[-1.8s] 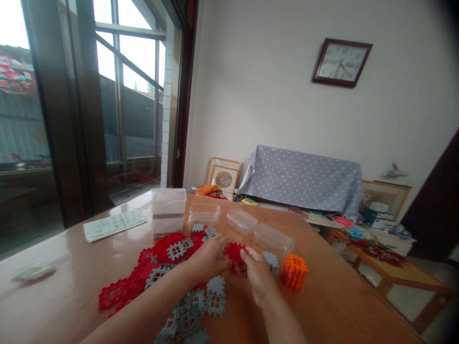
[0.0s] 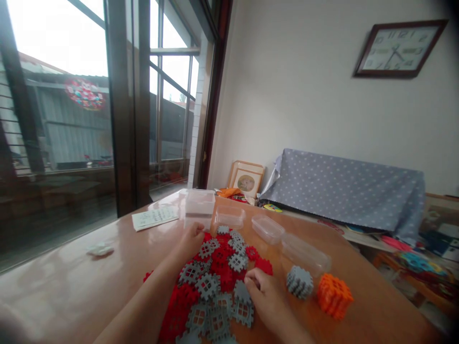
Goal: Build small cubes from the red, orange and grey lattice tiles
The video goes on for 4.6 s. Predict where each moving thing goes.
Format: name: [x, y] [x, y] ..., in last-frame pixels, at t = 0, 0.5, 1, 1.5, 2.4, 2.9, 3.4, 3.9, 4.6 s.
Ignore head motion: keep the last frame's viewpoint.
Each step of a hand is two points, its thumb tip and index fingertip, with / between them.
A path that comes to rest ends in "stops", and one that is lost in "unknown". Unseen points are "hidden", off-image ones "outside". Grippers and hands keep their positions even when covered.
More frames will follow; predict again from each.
small red tile: hidden hidden hidden hidden hidden hidden [226, 243] [242, 262] [254, 261]
left hand: [204, 232]/[206, 231] [210, 259]/[209, 236] [206, 242]/[209, 235] [210, 230]/[211, 227] [204, 257]/[207, 256] [209, 257]/[210, 257] [225, 243]/[222, 248] [240, 259]/[237, 262] [240, 255]/[240, 256]
right hand: [247, 278]/[246, 287] [243, 281]/[240, 288] [243, 281]/[240, 284] [242, 283]/[239, 285] [243, 283]/[240, 282] [243, 283]/[240, 285] [247, 275]/[243, 265] [246, 276]/[250, 252] [258, 271]/[259, 254]

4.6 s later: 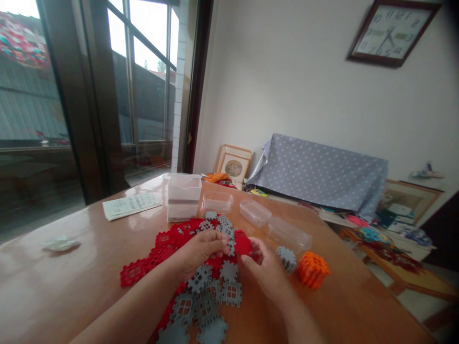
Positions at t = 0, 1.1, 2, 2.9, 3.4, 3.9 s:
small red tile: hidden hidden hidden [218, 239] [229, 251] [257, 240]
left hand: [229, 243]/[228, 244] [202, 218]/[200, 223] [182, 245]/[188, 244] [217, 238]/[217, 237] [226, 252]/[226, 244] [223, 240]/[222, 238]
right hand: [246, 256]/[248, 240] [255, 254]/[257, 240] [251, 253]/[252, 239] [244, 253]/[246, 235] [231, 264]/[237, 239] [258, 246]/[264, 235]

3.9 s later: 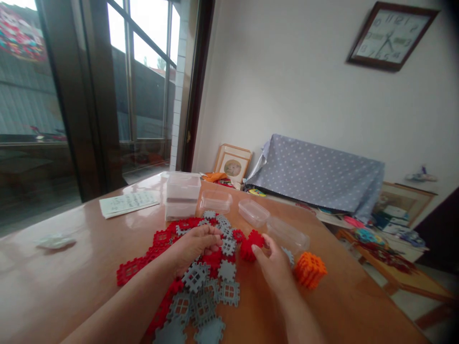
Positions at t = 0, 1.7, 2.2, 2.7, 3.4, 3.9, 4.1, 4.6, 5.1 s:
stack of small red tiles: [247, 251] [253, 250] [253, 249] stops
left hand: [222, 240]/[221, 237] [253, 227]/[264, 240] [250, 230]/[253, 239] [253, 224]/[258, 235] unknown
right hand: [256, 246]/[262, 234] [265, 241]/[255, 239] [266, 240]/[256, 239] [269, 239]/[256, 236] [269, 238]/[263, 233] [254, 246]/[250, 235] [236, 256]/[232, 247] [221, 275]/[219, 259] [223, 275]/[220, 261]

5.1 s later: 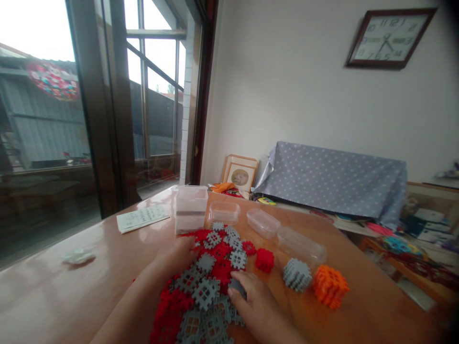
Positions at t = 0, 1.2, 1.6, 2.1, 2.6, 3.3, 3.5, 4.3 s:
small red tile: hidden [245, 255] [248, 254] [252, 258] [272, 248] [263, 253] [260, 250] hidden
left hand: [194, 253]/[195, 257] [241, 258]/[237, 260] [242, 254]/[239, 262] [246, 258]/[243, 262] [224, 236]/[226, 240] [222, 235]/[222, 239] [217, 231]/[217, 235] [211, 230]/[210, 234]
right hand: [233, 291]/[230, 275] [247, 270]/[253, 250] [246, 268]/[254, 245] [250, 267]/[254, 246] [272, 254]/[272, 241] [263, 252]/[267, 241] [257, 250]/[255, 242] [235, 242]/[239, 231]

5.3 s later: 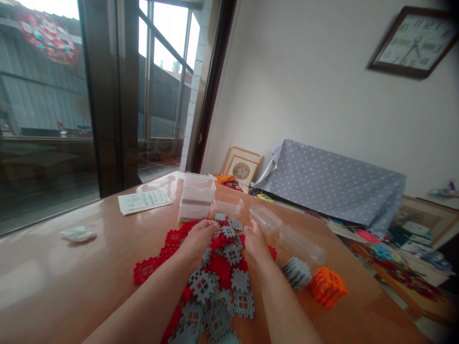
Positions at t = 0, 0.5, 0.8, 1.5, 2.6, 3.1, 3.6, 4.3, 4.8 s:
small solid grey tile: [240, 281] [240, 281] [240, 281] [240, 281] [243, 280] [257, 278] [269, 287] stops
small solid grey tile: [206, 256] [206, 256] [206, 256] [206, 256] [206, 256] hidden hidden [206, 252] [213, 236]
left hand: [221, 225]/[219, 228] [218, 224]/[217, 226] [213, 222]/[212, 222] [219, 224]/[218, 224] [217, 222]/[215, 223] [224, 242]/[223, 240] [221, 250]/[226, 247] [204, 259]/[204, 250] [208, 229]/[204, 238]
right hand: [246, 228]/[250, 219] [237, 235]/[237, 225] [226, 244]/[229, 230] [245, 289]/[244, 268] [240, 288]/[246, 276] [255, 289]/[261, 282] [268, 297]/[273, 286] [265, 291]/[268, 285] [265, 288]/[267, 285]

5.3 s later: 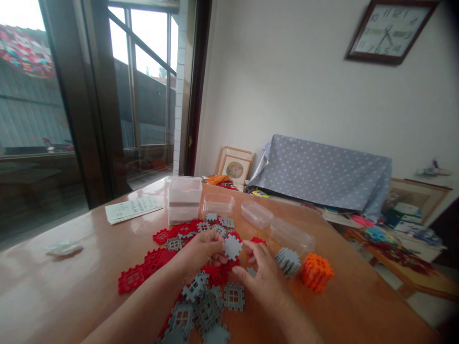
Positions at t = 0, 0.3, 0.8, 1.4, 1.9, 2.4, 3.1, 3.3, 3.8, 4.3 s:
small solid grey tile: [232, 247] [240, 253] [255, 274] stops
left hand: [228, 246]/[223, 245] [236, 256]/[230, 254] [228, 241]/[225, 244] [228, 240]/[224, 244] [226, 239]/[222, 244] [207, 224]/[203, 228] [200, 238]/[205, 236] [211, 249]/[219, 244] [223, 263]/[225, 258] [223, 258]/[221, 253]
right hand: [239, 268]/[244, 243] [240, 267]/[245, 240] [258, 285]/[256, 269] [257, 290]/[259, 276] [256, 289]/[252, 264] [255, 289]/[251, 262] [247, 269]/[243, 261] [246, 270]/[241, 266] [242, 273]/[237, 271] [239, 275]/[235, 272]

